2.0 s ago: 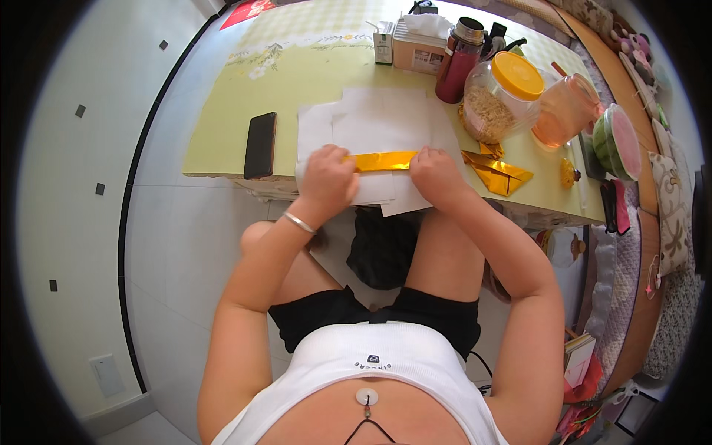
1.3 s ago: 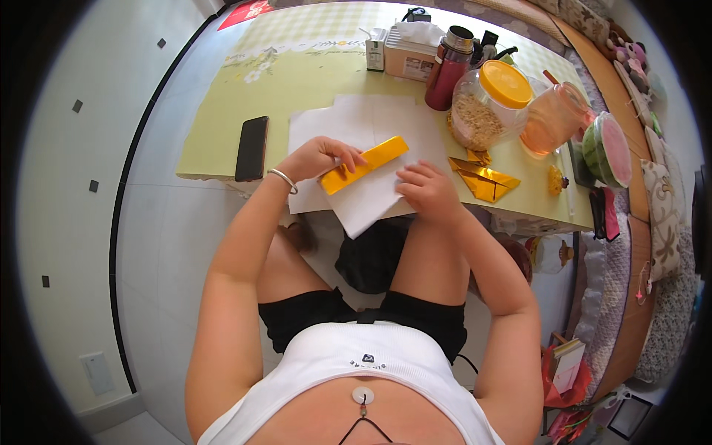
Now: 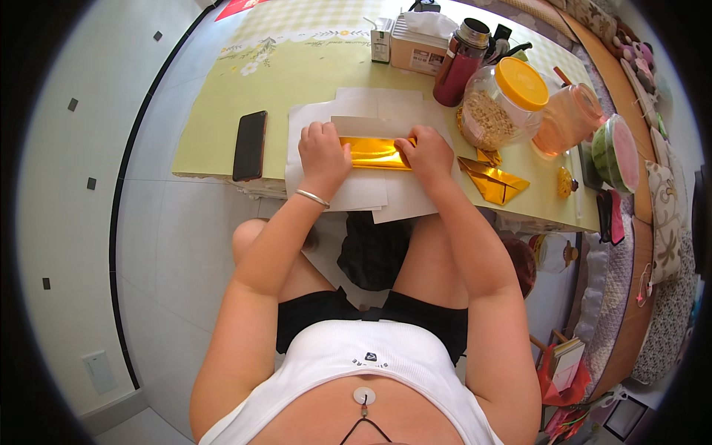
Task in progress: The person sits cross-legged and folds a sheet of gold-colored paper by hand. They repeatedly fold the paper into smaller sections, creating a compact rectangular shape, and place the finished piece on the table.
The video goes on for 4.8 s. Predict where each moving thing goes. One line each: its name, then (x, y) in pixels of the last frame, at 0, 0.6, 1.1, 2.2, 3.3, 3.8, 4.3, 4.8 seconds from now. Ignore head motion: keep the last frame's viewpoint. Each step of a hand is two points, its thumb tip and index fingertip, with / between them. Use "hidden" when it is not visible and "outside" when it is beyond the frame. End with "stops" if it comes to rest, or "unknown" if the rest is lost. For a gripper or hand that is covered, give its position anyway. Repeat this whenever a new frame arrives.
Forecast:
gold foil paper: (376, 151) (377, 150) (376, 149) (362, 143) (365, 147) (376, 161) stops
left hand: (350, 145)/(340, 132) (392, 193)/(378, 149) (392, 199)/(392, 157) (386, 169)/(377, 170) (353, 165)/(354, 158) (338, 187)/(352, 172) (350, 179)/(349, 170) (356, 160)/(346, 159)
right hand: (398, 141)/(411, 142) (408, 138)/(415, 139) (380, 164)/(393, 134) (401, 160)/(405, 155) (376, 212)/(376, 166) (404, 183)/(401, 177) (368, 183)/(376, 177) (371, 176)/(378, 171)

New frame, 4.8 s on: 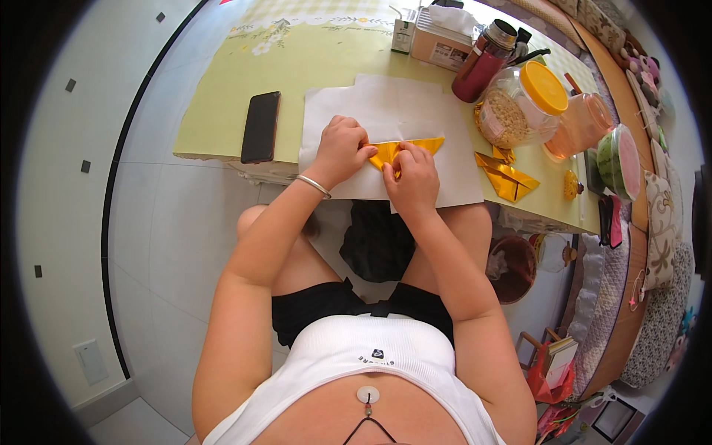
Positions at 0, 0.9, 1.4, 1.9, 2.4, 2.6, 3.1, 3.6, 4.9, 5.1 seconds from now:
gold foil paper: (389, 152) (391, 151) (395, 155) (399, 158) (401, 158) (397, 158) (399, 156) (393, 134) (476, 178) (469, 192)
left hand: (371, 149)/(362, 146) (357, 167)/(368, 151) (364, 159)/(367, 137) (376, 144)/(382, 130) (373, 169)/(380, 151) (365, 172)/(371, 153) (367, 161)/(371, 150) (353, 138)/(356, 137) (428, 166)/(429, 159) (428, 182)/(429, 177)
right hand: (388, 165)/(395, 161) (388, 164)/(386, 145) (421, 141)/(416, 111) (414, 139)/(402, 130) (425, 165)/(416, 142) (425, 171)/(421, 140) (424, 166)/(423, 141) (430, 142)/(431, 138) (504, 203)/(504, 192) (498, 214)/(497, 204)

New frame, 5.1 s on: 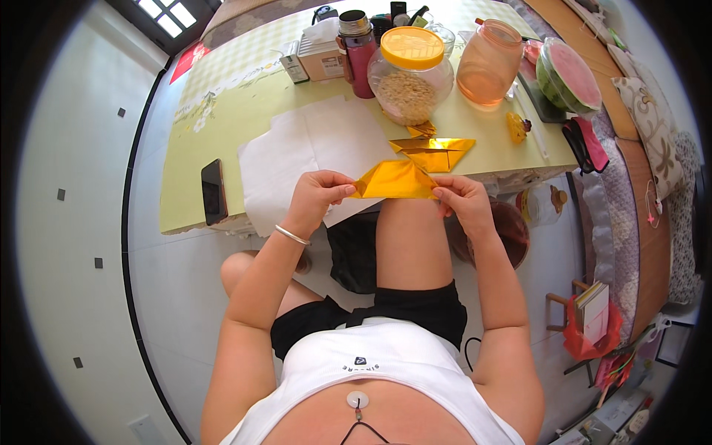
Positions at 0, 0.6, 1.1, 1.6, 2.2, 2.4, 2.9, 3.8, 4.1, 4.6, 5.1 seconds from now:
gold foil paper: (395, 181) (433, 146) (426, 153) (426, 153) (430, 153) (430, 151) (432, 151) stops
left hand: (351, 188)/(352, 183) (387, 146)/(398, 137) (390, 167)/(399, 148) (418, 184)/(415, 154) (429, 194)/(424, 154) stops
right hand: (435, 190)/(432, 181) (471, 145)/(464, 137) (445, 163)/(446, 141) (436, 168)/(438, 145) (434, 168)/(438, 145) (434, 169)/(436, 145) (434, 164)/(437, 140) (434, 163)/(438, 144) (433, 162)/(436, 143) (429, 160)/(431, 141) (442, 156)/(447, 133)

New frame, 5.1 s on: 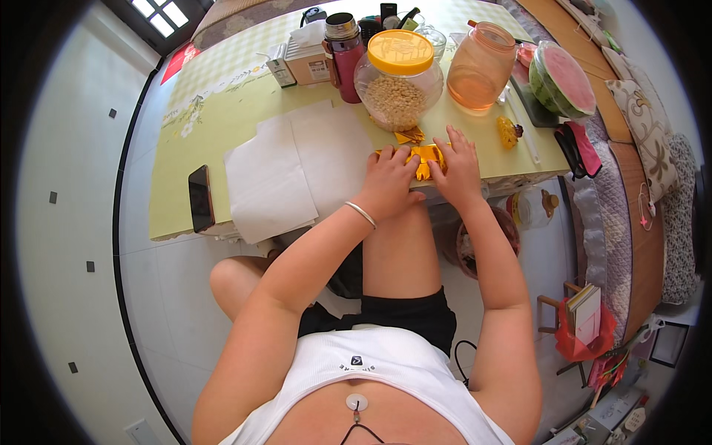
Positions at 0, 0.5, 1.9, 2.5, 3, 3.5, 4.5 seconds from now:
stack of white paper sheets: (298, 169) (298, 169) (301, 170) (301, 150) (302, 162) stops
left hand: (417, 197)/(416, 159) (417, 193)/(418, 156) (265, 228)/(266, 196) (302, 186)/(304, 173) (258, 192)/(244, 179) (265, 328)/(269, 328) (292, 386)/(293, 386)
right hand: (431, 161)/(436, 138) (426, 164)/(427, 149) (344, 223)/(333, 177) (307, 212)/(304, 187) (325, 220)/(338, 222) (453, 260)/(460, 263) (460, 311)/(463, 309)

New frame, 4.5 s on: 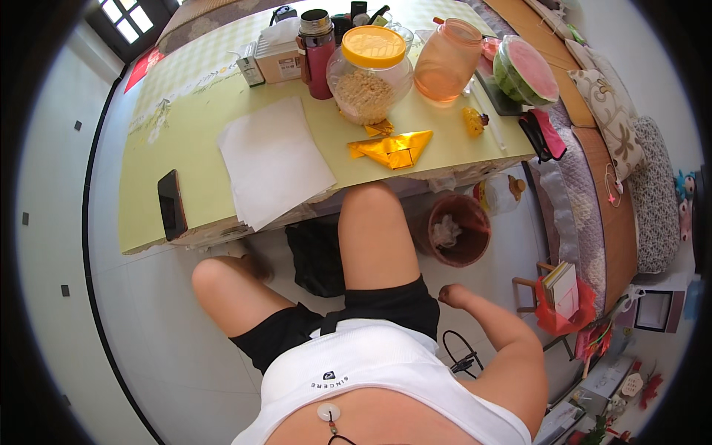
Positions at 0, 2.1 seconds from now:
right hand: (438, 300)/(441, 297) (583, 444)/outside

